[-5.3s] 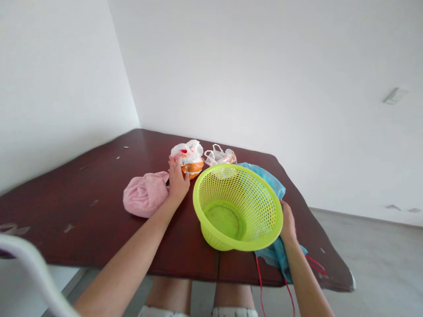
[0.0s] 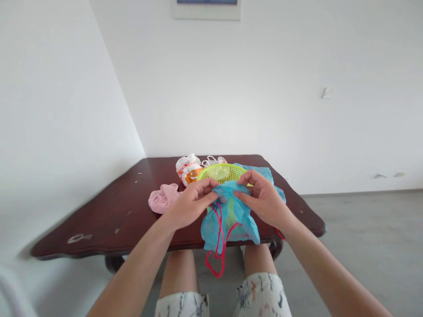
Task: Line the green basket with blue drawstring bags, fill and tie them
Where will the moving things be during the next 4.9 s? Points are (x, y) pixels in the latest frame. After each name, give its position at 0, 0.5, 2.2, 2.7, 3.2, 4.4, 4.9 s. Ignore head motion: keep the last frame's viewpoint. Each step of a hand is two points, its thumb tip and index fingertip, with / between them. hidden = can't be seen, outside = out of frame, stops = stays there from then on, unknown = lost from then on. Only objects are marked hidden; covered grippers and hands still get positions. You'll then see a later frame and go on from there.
blue drawstring bag: (229, 216) (231, 219) (232, 168) (234, 160) (248, 153) (227, 176) (228, 179)
left hand: (225, 193)/(221, 191) (199, 172)/(207, 177) (204, 147)/(204, 158) (195, 130)/(203, 144) (206, 118)/(212, 129) (207, 155)/(208, 156) unknown
right hand: (234, 192)/(241, 186) (276, 177)/(275, 182) (278, 137)/(278, 139) (267, 142)/(267, 144) (282, 127)/(283, 125) unknown

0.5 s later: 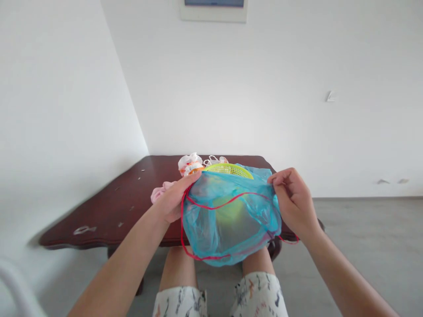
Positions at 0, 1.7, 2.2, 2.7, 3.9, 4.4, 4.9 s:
blue drawstring bag: (231, 216) (233, 168) (235, 160) (249, 154) (228, 175) (229, 178) (229, 180)
left hand: (201, 171)/(209, 176) (207, 147)/(207, 157) (199, 130)/(205, 143) (210, 119)/(215, 130) (209, 155)/(210, 156) unknown
right hand: (275, 177)/(274, 182) (279, 139)/(279, 141) (267, 144)/(268, 145) (283, 129)/(283, 128) unknown

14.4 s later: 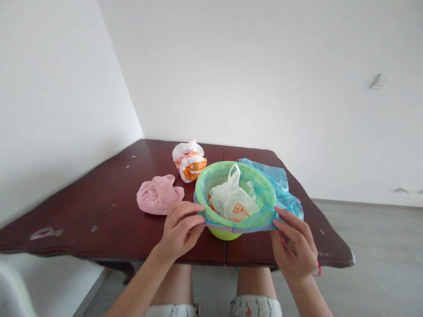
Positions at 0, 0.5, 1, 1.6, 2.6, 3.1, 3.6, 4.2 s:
blue drawstring bag: (238, 203) (237, 197) (238, 198) (239, 193) (239, 188) (241, 188) (237, 185) (244, 180)
left hand: (200, 218)/(205, 221) (192, 188)/(189, 188) (191, 200)/(185, 200) (203, 176)/(206, 175) (199, 155)/(198, 154) (201, 142)/(202, 140) (208, 145)/(206, 140) unknown
right hand: (275, 226)/(273, 220) (287, 197)/(286, 197) (287, 200)/(282, 196) (276, 191)/(275, 176) (275, 171)/(281, 164) (278, 163)/(279, 165) (264, 157)/(269, 168) (326, 149)/(318, 157)

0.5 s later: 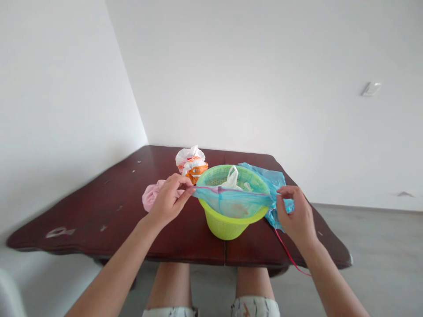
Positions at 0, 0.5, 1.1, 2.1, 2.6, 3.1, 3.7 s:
blue drawstring bag: (235, 197) (236, 198) (238, 195) (238, 190) (240, 190) (236, 187) (242, 182)
left hand: (195, 188)/(192, 188) (193, 200)/(188, 200) (204, 179)/(207, 178) (201, 160)/(199, 158) (203, 148)/(203, 146) (209, 150)/(207, 146) unknown
right hand: (281, 197)/(279, 196) (282, 200)/(277, 197) (272, 192)/(271, 178) (270, 173)/(276, 167) (273, 166)/(274, 168) (260, 161)/(265, 171) (311, 153)/(307, 160)

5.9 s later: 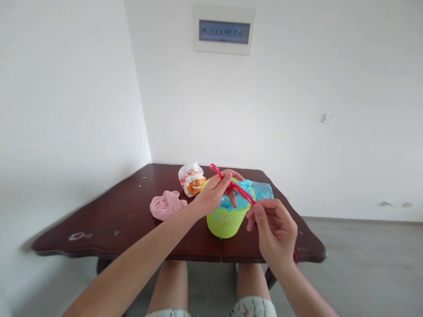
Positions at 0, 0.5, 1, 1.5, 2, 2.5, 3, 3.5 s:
blue drawstring bag: (237, 197) (235, 199) (232, 208) (230, 205) (231, 199) (229, 201) (226, 197) (225, 201)
left hand: (234, 172)/(241, 183) (233, 182)/(240, 192) (236, 185)/(237, 187) (231, 182)/(237, 189) (224, 188)/(221, 194) (210, 178)/(208, 193) (198, 166)/(200, 188) (247, 218)/(237, 186)
right hand: (259, 204)/(256, 210) (255, 202)/(259, 217) (225, 205)/(231, 198) (235, 195)/(236, 206) (261, 189)/(256, 192) (261, 192)/(253, 197) (248, 193)/(241, 204) (226, 207)/(227, 213)

